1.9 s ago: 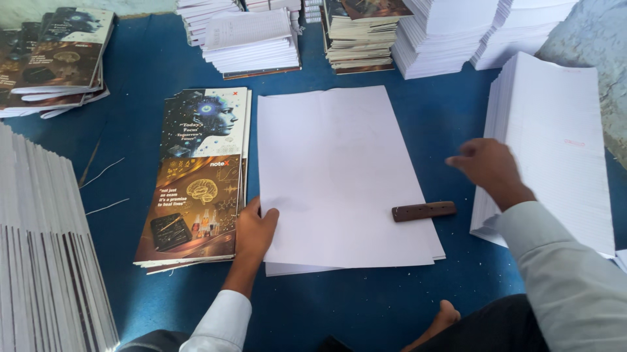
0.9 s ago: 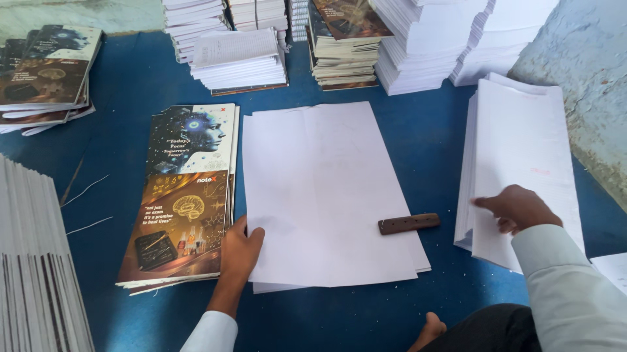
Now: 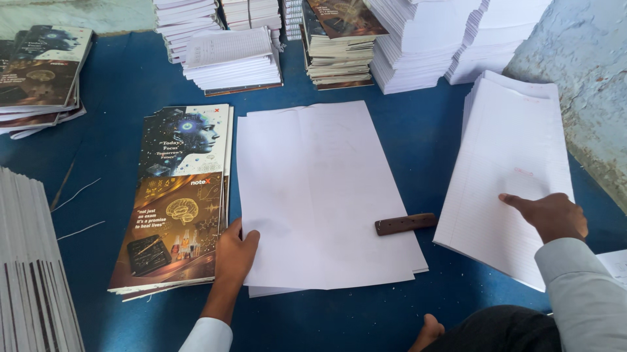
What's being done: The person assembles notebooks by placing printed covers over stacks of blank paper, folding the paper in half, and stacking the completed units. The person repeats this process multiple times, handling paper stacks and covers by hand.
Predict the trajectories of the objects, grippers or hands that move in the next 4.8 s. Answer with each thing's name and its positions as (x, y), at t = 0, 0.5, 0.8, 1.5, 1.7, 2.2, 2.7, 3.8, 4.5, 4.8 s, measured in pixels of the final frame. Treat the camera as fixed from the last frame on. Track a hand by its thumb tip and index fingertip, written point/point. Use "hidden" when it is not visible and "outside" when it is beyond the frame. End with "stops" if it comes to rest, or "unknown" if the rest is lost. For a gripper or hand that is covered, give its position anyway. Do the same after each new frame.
folded bundle of ruled paper: (507, 176) (507, 173) (499, 166) (378, 149) (345, 163) (330, 190) (332, 198) (359, 213) (369, 210) (366, 200)
white sheet with printed index tables: (319, 196) (316, 199) (312, 199) (305, 201) (294, 207) (282, 209) (281, 211) (312, 194) (330, 197) (329, 195)
left hand: (254, 234)/(251, 221) (249, 232)/(246, 217) (247, 230)/(244, 213) (251, 231)/(249, 209) (253, 232)/(255, 209) (257, 235)/(258, 211) (262, 235)/(263, 212) (321, 220)/(327, 226) (318, 241)/(308, 223) (301, 224)/(297, 215)
right hand: (502, 202)/(541, 220) (525, 193)/(534, 199) (523, 173)/(526, 168) (402, 151)/(403, 139) (371, 165)/(371, 157) (352, 188)/(358, 179) (352, 197)/(355, 190) (357, 204)/(362, 197) (352, 203)/(355, 204) (354, 205)/(353, 197)

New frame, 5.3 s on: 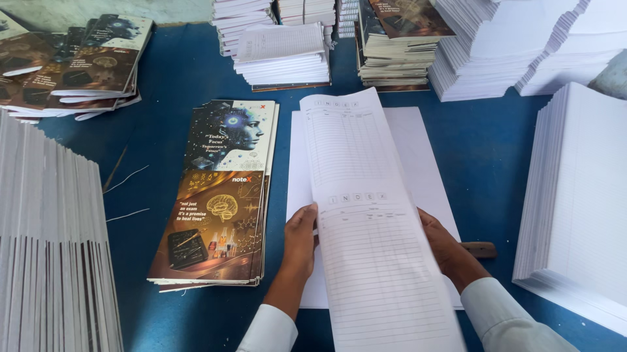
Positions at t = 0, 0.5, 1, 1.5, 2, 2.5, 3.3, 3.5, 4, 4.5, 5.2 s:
folded bundle of ruled paper: (416, 215) (406, 210) (395, 205) (399, 265) hidden hidden hidden hidden hidden hidden (381, 153)
white sheet with printed index tables: (364, 207) (360, 203) (346, 203) (351, 205) (365, 207) (403, 247) (375, 241) (366, 234) (351, 237) (352, 240) (355, 228)
left hand: (314, 208)/(325, 209) (316, 205)/(320, 191) (315, 204)/(317, 192) (319, 204)/(324, 196) (327, 207)/(330, 188) (348, 238)/(358, 213) (331, 230)/(337, 205) (325, 224)/(328, 203) (322, 232)/(322, 225) (324, 240)/(326, 235) (263, 227)/(234, 207)
right hand: (398, 216)/(391, 213) (395, 219)/(389, 221) (392, 221)/(391, 211) (385, 223)/(385, 214) (383, 213)/(376, 210) (423, 193)/(406, 192) (440, 178)/(419, 178) (451, 166)/(399, 168) (377, 226)/(383, 223) (373, 239)/(379, 251) (376, 226)/(378, 221)

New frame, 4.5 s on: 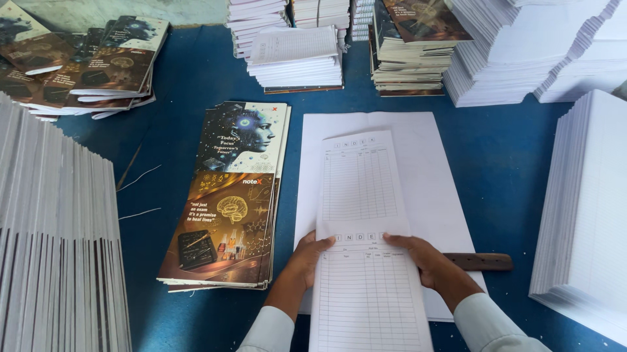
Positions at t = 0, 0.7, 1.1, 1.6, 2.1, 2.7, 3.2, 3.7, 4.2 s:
folded bundle of ruled paper: hidden (394, 152) (401, 150) (416, 140) (427, 140) (429, 125) (439, 141) (433, 182) (429, 195)
white sheet with printed index tables: (362, 240) (366, 228) (370, 227) (378, 224) (388, 214) (389, 217) (404, 245) (423, 256) (424, 245)
printed noteX notebook cover: (230, 188) (231, 189) (240, 193) (264, 194) (293, 198) (307, 194) (366, 206) (380, 226) (366, 213)
left hand: (334, 239)/(335, 234) (273, 224)/(245, 204) (281, 249)/(260, 234) (289, 231)/(288, 232) (317, 233)/(314, 237) (336, 233)/(334, 235) (370, 252)/(365, 256) (409, 298)/(395, 297) (317, 216)/(312, 208)
right hand: (384, 239)/(389, 251) (388, 226)/(389, 221) (392, 223)/(391, 218) (401, 223)/(401, 216) (415, 215)/(414, 209) (414, 217)/(415, 212) (417, 219)/(415, 215) (421, 223)/(417, 217) (412, 217)/(406, 210)

